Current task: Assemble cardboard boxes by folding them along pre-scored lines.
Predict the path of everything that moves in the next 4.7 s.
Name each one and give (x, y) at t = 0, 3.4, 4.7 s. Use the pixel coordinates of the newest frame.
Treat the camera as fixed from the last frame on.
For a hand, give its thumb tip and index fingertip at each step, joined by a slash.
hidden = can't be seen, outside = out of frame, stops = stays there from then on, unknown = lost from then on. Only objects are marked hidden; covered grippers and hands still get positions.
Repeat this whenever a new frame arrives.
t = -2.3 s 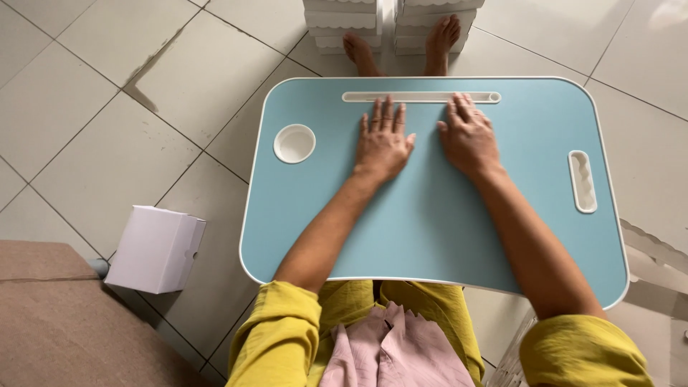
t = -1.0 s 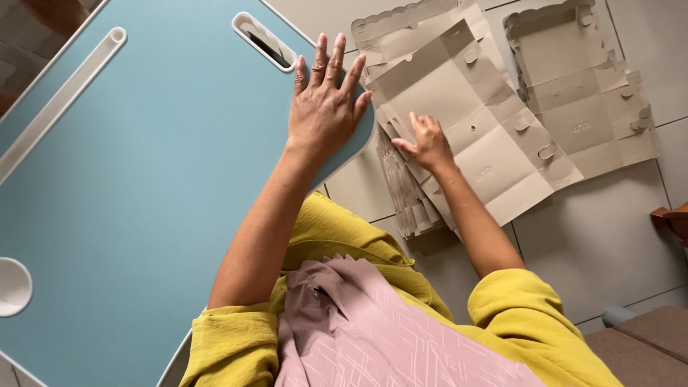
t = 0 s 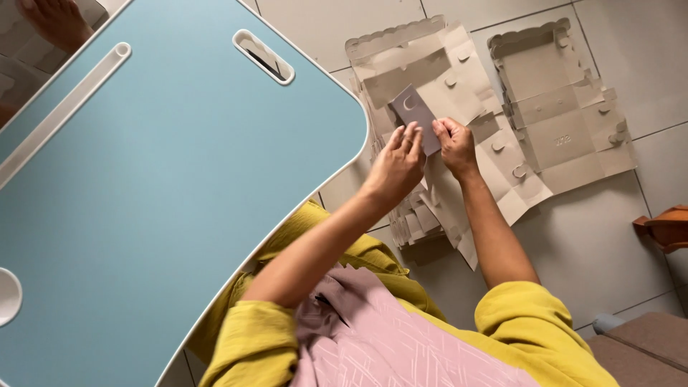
white and brown cardboard box blank: (457, 167) outside outside
left hand: (409, 162)/(418, 143) (153, 264)/(105, 218) (185, 301)/(172, 276)
right hand: (434, 122)/(427, 131) outside (219, 218)/(201, 217)

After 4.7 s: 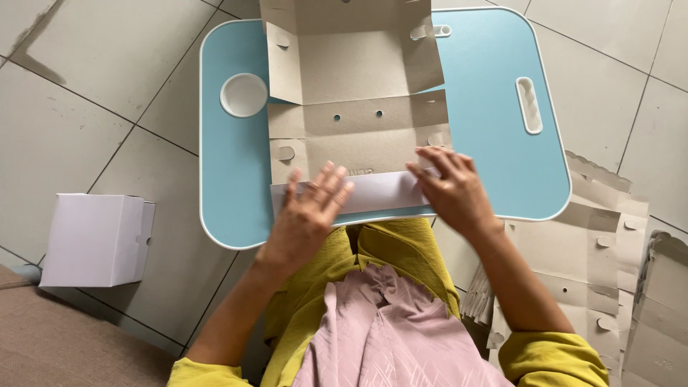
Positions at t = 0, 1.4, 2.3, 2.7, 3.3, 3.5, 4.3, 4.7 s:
white and brown cardboard box blank: (358, 108) (369, 130) (372, 98) (368, 99) (369, 109) stops
left hand: (335, 212)/(351, 189) (294, 226)/(304, 212) (325, 120)/(323, 83) (384, 154)/(394, 127) (383, 147)/(394, 119) (369, 133)/(378, 119) (358, 109)/(353, 69) (339, 104)/(329, 68)
right hand: (414, 181)/(405, 170) (455, 214)/(445, 206) (438, 101)/(453, 80) (408, 91)/(403, 65) (364, 68)/(368, 59) (370, 83)/(372, 79) (365, 88)/(375, 58) (382, 79)/(402, 54)

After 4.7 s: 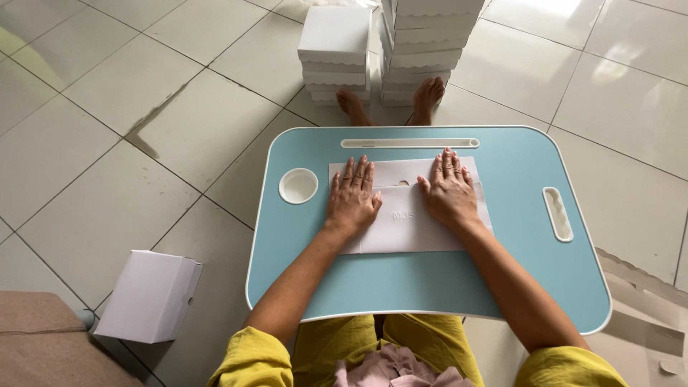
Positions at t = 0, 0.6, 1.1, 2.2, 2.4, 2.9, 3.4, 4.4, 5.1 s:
left hand: (378, 195)/(372, 165) (375, 193)/(373, 165) (398, 195)/(398, 168) (415, 213)/(414, 184) (365, 205)/(360, 176) (364, 204)/(359, 176) (360, 210)/(355, 177) (354, 229)/(345, 195) (348, 220)/(336, 176)
right hand: (418, 177)/(436, 157) (389, 187)/(399, 164) (428, 178)/(440, 157) (453, 172)/(463, 153) (447, 175)/(457, 156) (418, 197)/(429, 169) (452, 190)/(464, 167) (436, 209)/(437, 181) (459, 204)/(478, 165)

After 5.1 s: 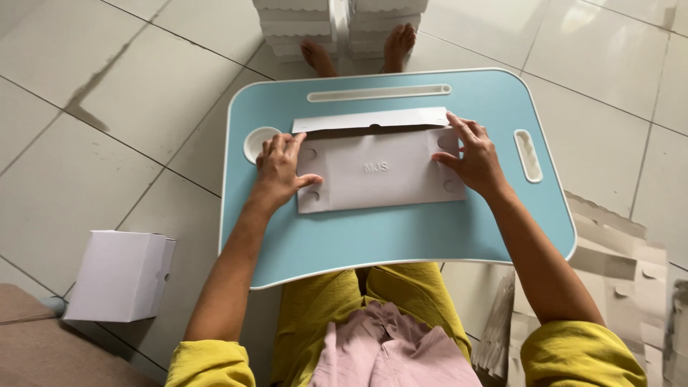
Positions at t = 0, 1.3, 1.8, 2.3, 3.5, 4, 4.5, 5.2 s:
white and brown cardboard box blank: (378, 161) (376, 183) (380, 181) (381, 179) (378, 184) (366, 174) stops
left hand: (318, 182)/(302, 136) (358, 278)/(352, 246) (364, 285)/(346, 229) (376, 274)/(348, 221) (305, 265)/(316, 269) (316, 255)/(324, 259) (324, 245)/(327, 216) (351, 283)/(342, 263)
right hand: (430, 155)/(448, 113) (433, 260)/(430, 243) (417, 262)/(429, 227) (416, 253)/(425, 221) (486, 245)/(482, 243) (457, 246)/(482, 209) (455, 252)/(445, 248) (462, 249)/(444, 247)

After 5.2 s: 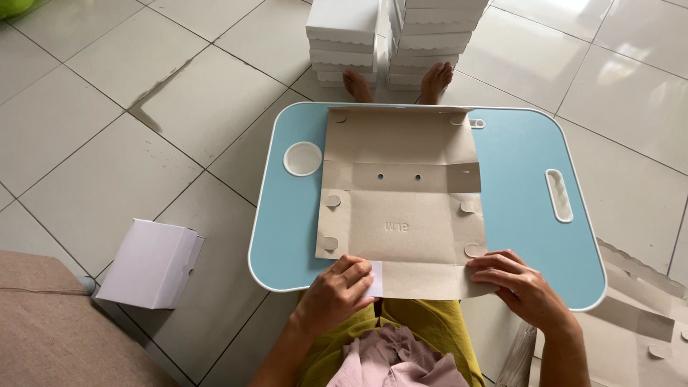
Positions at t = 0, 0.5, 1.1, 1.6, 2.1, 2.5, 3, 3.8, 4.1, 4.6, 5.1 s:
left hand: (375, 300)/(369, 279) (373, 294)/(369, 278) (384, 290)/(386, 275) (382, 291)/(412, 269) (399, 299)/(437, 277) (401, 302)/(436, 275) (411, 305)/(438, 273) (323, 231)/(321, 202) (342, 227)/(338, 196) (377, 220)/(378, 197) (410, 233)/(410, 198)
right hand: (489, 282)/(471, 277) (489, 273)/(476, 257) (413, 309)/(421, 261) (425, 310)/(439, 268) (463, 288)/(463, 263) (467, 232)/(475, 205) (431, 230)/(426, 217) stops

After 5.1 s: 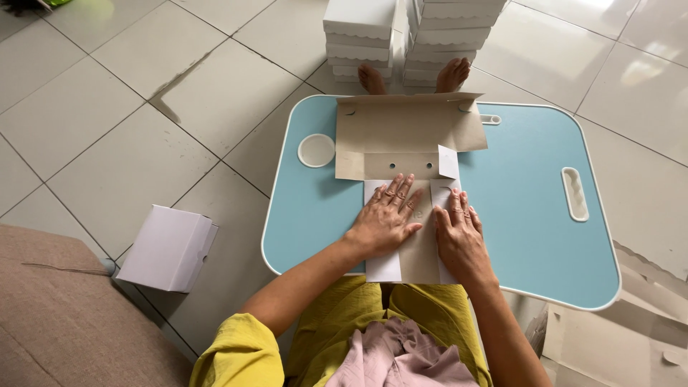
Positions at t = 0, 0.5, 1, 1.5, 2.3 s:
left hand: (421, 228)/(422, 193) (421, 220)/(416, 185) (429, 231)/(439, 202) (377, 187)/(386, 162) (405, 202)/(404, 175)
right hand: (438, 224)/(437, 211) (440, 226)/(438, 202) (487, 183)/(478, 166) (446, 193)/(440, 171) (445, 193)/(438, 171)

